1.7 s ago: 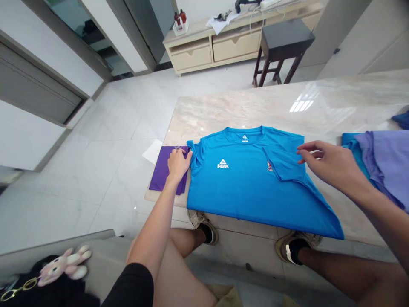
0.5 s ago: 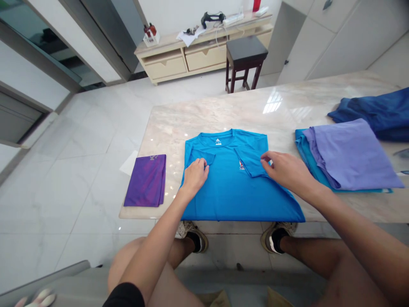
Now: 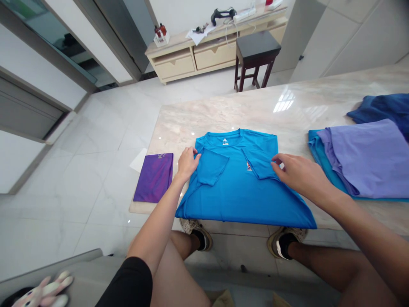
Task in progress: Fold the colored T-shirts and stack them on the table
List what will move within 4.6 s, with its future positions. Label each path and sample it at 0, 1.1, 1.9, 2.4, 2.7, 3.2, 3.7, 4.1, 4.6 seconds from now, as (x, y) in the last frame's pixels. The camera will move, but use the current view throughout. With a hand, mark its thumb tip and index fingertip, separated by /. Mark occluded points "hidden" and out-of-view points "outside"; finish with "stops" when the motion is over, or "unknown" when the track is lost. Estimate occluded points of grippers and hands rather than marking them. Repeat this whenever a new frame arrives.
bright blue T-shirt with white print: (235, 179) (224, 183) (232, 178) (232, 178) (232, 178) (230, 152) (233, 155) (229, 155) (230, 153)
left hand: (200, 155)/(198, 153) (187, 191)/(186, 190) (211, 157)/(209, 158) (194, 147)/(187, 142) (199, 147)/(191, 144) (182, 96)/(179, 98) (185, 162)/(185, 163) (192, 178)/(194, 171) (205, 175)/(208, 176)
right hand: (272, 163)/(272, 163) (255, 160)/(257, 161) (265, 158)/(266, 161) (272, 141)/(270, 133) (264, 141)/(268, 137) (274, 73)/(280, 70) (293, 150)/(290, 149) (271, 169)/(265, 162) (263, 166)/(258, 168)

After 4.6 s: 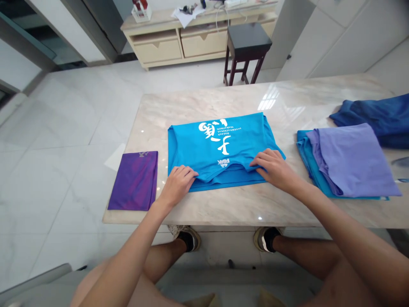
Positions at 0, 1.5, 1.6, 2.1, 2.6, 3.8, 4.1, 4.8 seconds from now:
bright blue T-shirt with white print: (221, 152) (223, 152) (224, 155) (224, 159) (225, 160) (222, 163) stops
left hand: (194, 177)/(198, 177) (186, 186)/(187, 191) (186, 189)/(187, 193) (200, 191)/(200, 190) (196, 192)/(195, 194) (167, 175)/(167, 180) (175, 176)/(170, 181) (175, 178)/(171, 180)
right hand: (255, 166)/(249, 168) (276, 176)/(274, 180) (279, 179)/(278, 183) (256, 189)/(250, 183) (255, 194)/(257, 199) (293, 157)/(293, 164) (272, 167)/(279, 172) (274, 161)/(277, 165)

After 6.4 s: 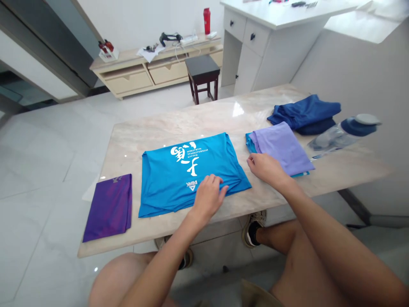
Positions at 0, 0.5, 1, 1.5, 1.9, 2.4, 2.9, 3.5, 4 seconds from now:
bright blue T-shirt with white print: (190, 172) (196, 178) (193, 187) (182, 188) (187, 189) (186, 187) (184, 187) (190, 198) (191, 198)
left hand: (226, 186)/(223, 184) (241, 190)/(238, 189) (209, 210)/(213, 204) (170, 202)/(170, 198) (159, 204)/(161, 200) (149, 202)/(153, 203) (148, 200)/(147, 201) (154, 217)/(151, 223) (168, 177)/(166, 173)
right hand: (249, 159)/(250, 164) (240, 161)/(247, 172) (227, 153)/(230, 159) unknown

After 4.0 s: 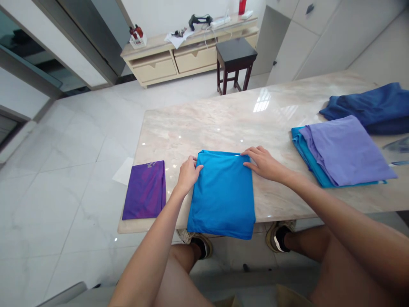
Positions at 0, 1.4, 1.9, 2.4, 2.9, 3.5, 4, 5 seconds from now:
bright blue T-shirt with white print: (223, 193) (224, 192) (225, 193) (225, 192) (225, 191) (229, 191) (232, 190) (231, 187)
left hand: (201, 168)/(199, 164) (208, 152)/(207, 152) (203, 158)/(203, 158) (208, 153)/(205, 161) (205, 151)/(203, 151) (213, 161)/(211, 156) (207, 176)/(205, 181) (208, 201)/(207, 197)
right hand: (244, 163)/(240, 158) (248, 156)/(248, 160) (245, 159)/(246, 162) (244, 160)/(245, 162) (248, 157)/(247, 159) (249, 157)/(249, 158) (254, 154)/(253, 157) (242, 173)/(242, 173)

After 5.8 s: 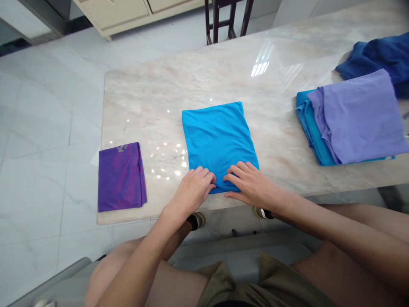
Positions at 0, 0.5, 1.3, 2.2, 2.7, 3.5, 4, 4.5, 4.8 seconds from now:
bright blue T-shirt with white print: (219, 147) (219, 145) (219, 146) (220, 148) (220, 148) (219, 146) (221, 157) (223, 155) (228, 161)
left hand: (213, 186)/(212, 185) (212, 187)/(213, 183) (203, 188)/(207, 190) (198, 194)/(197, 190) (193, 195)/(208, 189) (191, 180)/(200, 181) (204, 182)/(208, 178) (207, 165)/(202, 165) (202, 160)/(196, 163)
right hand: (225, 194)/(226, 182) (229, 181)/(227, 184) (235, 182)/(228, 187) (250, 194)/(245, 198) (263, 191)/(239, 183) (262, 173)/(248, 171) (252, 161)/(260, 173) unknown

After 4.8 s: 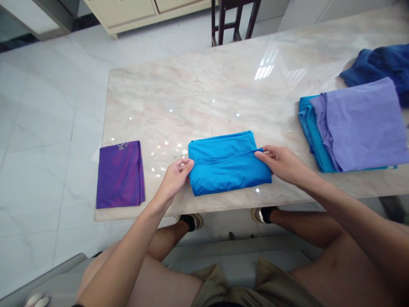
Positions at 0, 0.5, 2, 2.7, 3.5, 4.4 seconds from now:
bright blue T-shirt with white print: (227, 163) (225, 160) (224, 160) (225, 160) (226, 156) (223, 150)
left hand: (200, 161)/(195, 164) (201, 159)/(196, 164) (204, 155)/(200, 160) (206, 167)/(188, 186) (210, 158)/(202, 159) (202, 146)/(200, 141)
right hand: (250, 152)/(255, 159) (244, 155)/(245, 153) (239, 153)/(239, 156) (247, 147)/(256, 145) (253, 149)/(262, 158) (239, 134)/(245, 131)

